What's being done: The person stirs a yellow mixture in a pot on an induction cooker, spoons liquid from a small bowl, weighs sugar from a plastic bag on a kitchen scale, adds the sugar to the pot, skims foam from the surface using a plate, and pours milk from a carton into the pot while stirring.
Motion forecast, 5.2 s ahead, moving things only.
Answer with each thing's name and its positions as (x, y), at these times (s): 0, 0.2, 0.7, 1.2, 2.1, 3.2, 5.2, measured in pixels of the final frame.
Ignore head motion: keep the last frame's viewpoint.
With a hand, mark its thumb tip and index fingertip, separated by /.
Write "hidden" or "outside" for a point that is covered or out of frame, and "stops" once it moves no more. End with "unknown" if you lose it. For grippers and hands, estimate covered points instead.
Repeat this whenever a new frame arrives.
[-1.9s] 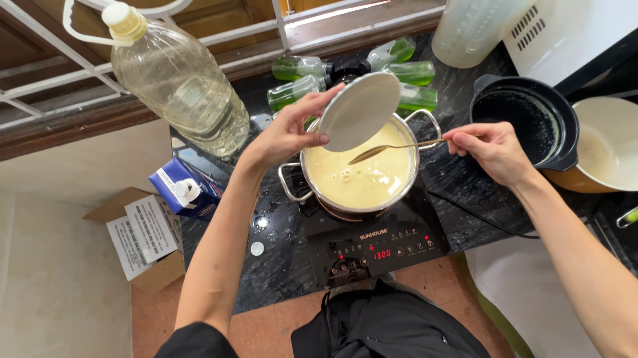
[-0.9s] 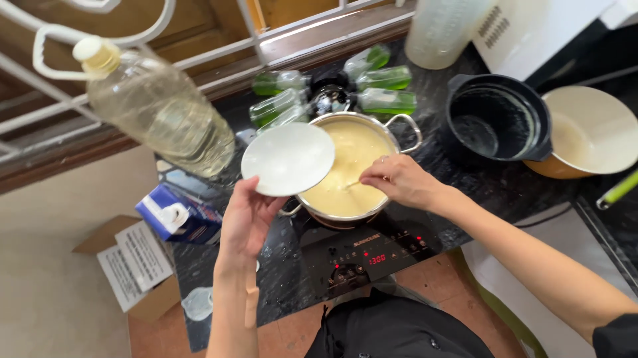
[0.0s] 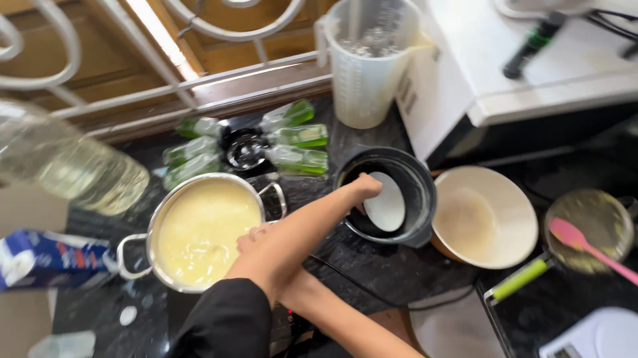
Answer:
small white bowl: (384, 201) (386, 197) (365, 233) stops
long golden spoon: hidden hidden hidden (304, 222) (276, 249) (71, 327) hidden
orange pot with cream interior: (483, 218) (483, 218) (483, 218) (483, 218) hidden hidden (480, 261)
small clear measuring cup: (64, 346) (64, 346) (64, 346) (64, 346) (64, 346) (115, 322) hidden
left hand: (380, 186)/(361, 178) (393, 186)/(368, 169) (187, 238)/(207, 208) (127, 316)/(141, 297) outside (125, 333)/(97, 313) (304, 345)/(290, 329)
right hand: (234, 264)/(239, 247) (251, 231)/(262, 226) (254, 187)/(260, 184) (309, 217)/(313, 211) (304, 276)/(303, 269) (73, 316)/(82, 309) (463, 282)/(466, 277)

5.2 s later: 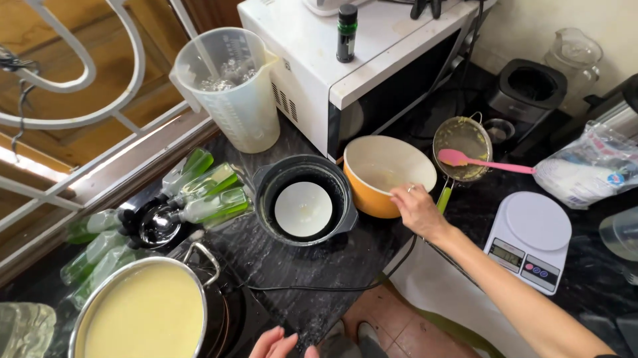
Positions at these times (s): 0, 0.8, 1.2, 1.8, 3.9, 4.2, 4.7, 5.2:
small white bowl: (303, 209) (303, 209) (300, 228) (496, 193) (562, 326) (562, 326) hidden hidden
black plastic pot: (303, 200) (303, 200) (295, 214) (301, 213) (319, 233) (333, 231) (176, 227) (30, 275)
orange pot with cream interior: (388, 176) (374, 176) stops
left hand: (311, 337)/(291, 333) (275, 247)/(245, 245) (293, 253)/(283, 244) (292, 249)/(289, 247) (309, 282)/(303, 261) (316, 282)/(312, 261) (156, 290)/(126, 264) outside
right hand: (395, 202)/(394, 197) (340, 214)/(333, 198) (326, 214)/(326, 209) (529, 217)/(525, 217) unknown

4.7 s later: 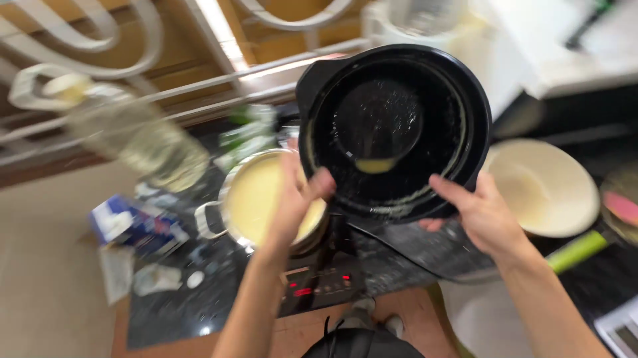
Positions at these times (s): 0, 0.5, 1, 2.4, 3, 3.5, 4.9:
long golden spoon: hidden (153, 243) (153, 243) (153, 243) (153, 243) (149, 265) (287, 168)
black plastic pot: (394, 132) (281, 110) (264, 112) (489, 141) (481, 149) stops
small clear measuring cup: (157, 279) (157, 279) (157, 279) (157, 279) (157, 279) (173, 276) (179, 260)
left hand: (326, 174)/(307, 144) (186, 141)/(219, 129) (158, 181)/(195, 161) (333, 326)/(321, 316) (240, 305)/(221, 295) (217, 274)/(198, 260) (226, 207)/(217, 199)
right hand: (434, 180)/(427, 175) (337, 136)/(348, 89) (336, 142)/(339, 94) (508, 172)/(506, 178) (459, 217)/(468, 210) (182, 261)/(192, 250) (311, 167)/(309, 164)

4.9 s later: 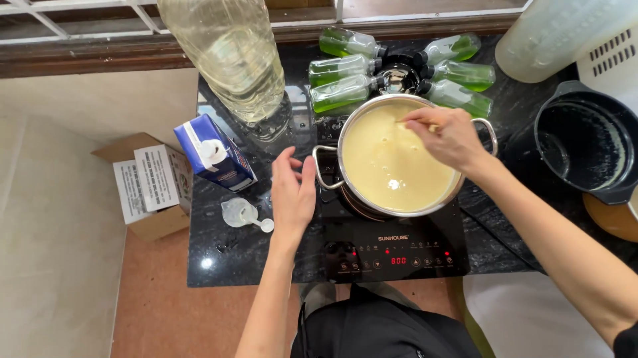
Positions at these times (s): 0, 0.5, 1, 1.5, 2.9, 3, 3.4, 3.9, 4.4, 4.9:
long golden spoon: (419, 124) (399, 164) (458, 145) (407, 133) (460, 161) (465, 149) (427, 141) (469, 147) (485, 154) (482, 135)
left hand: (309, 160)/(291, 148) (309, 149)/(303, 145) (320, 171)/(312, 169) (314, 158)/(308, 157) (319, 157)/(312, 150) stops
right hand: (409, 126)/(404, 122) (397, 167)/(388, 167) (459, 143)/(460, 141) (407, 137)/(405, 132) (454, 160)/(451, 154) (462, 149)/(460, 142) (423, 142)/(418, 140) (465, 146)/(461, 142) (491, 150)/(479, 153) (501, 149)/(492, 142)

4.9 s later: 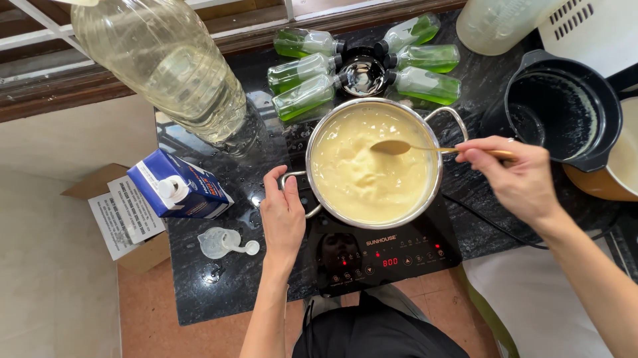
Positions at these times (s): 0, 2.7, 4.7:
long golden spoon: (439, 150) (464, 185) hidden
left hand: (291, 178)/(284, 169) (273, 189)/(261, 178) outside
right hand: (469, 154)/(460, 147) (517, 176)/(516, 168) outside

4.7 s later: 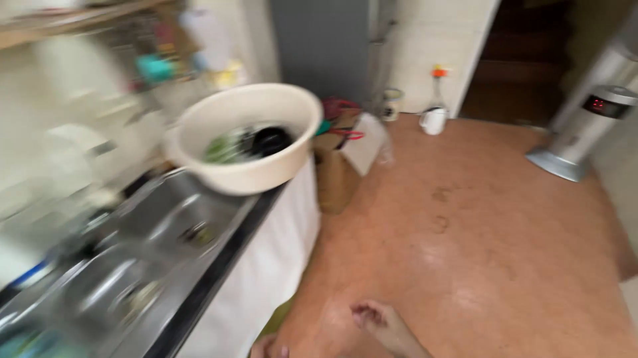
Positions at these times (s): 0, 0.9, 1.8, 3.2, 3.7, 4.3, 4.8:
steel refrigerator door: (377, 20) (377, 20) (315, 15) (316, 24) hidden hidden hidden
blue and cream Star condensed milk carton: hidden hidden hidden hidden (342, 109) (424, 309) hidden
left hand: (284, 343)/(272, 335) (358, 59)/(355, 66) (330, 74)/(336, 75) (368, 73)/(352, 92) (362, 145)/(358, 165) (462, 318)/outside unknown
right hand: (359, 322)/(354, 313) (411, 99)/(407, 101) (373, 41)/(368, 44) unknown

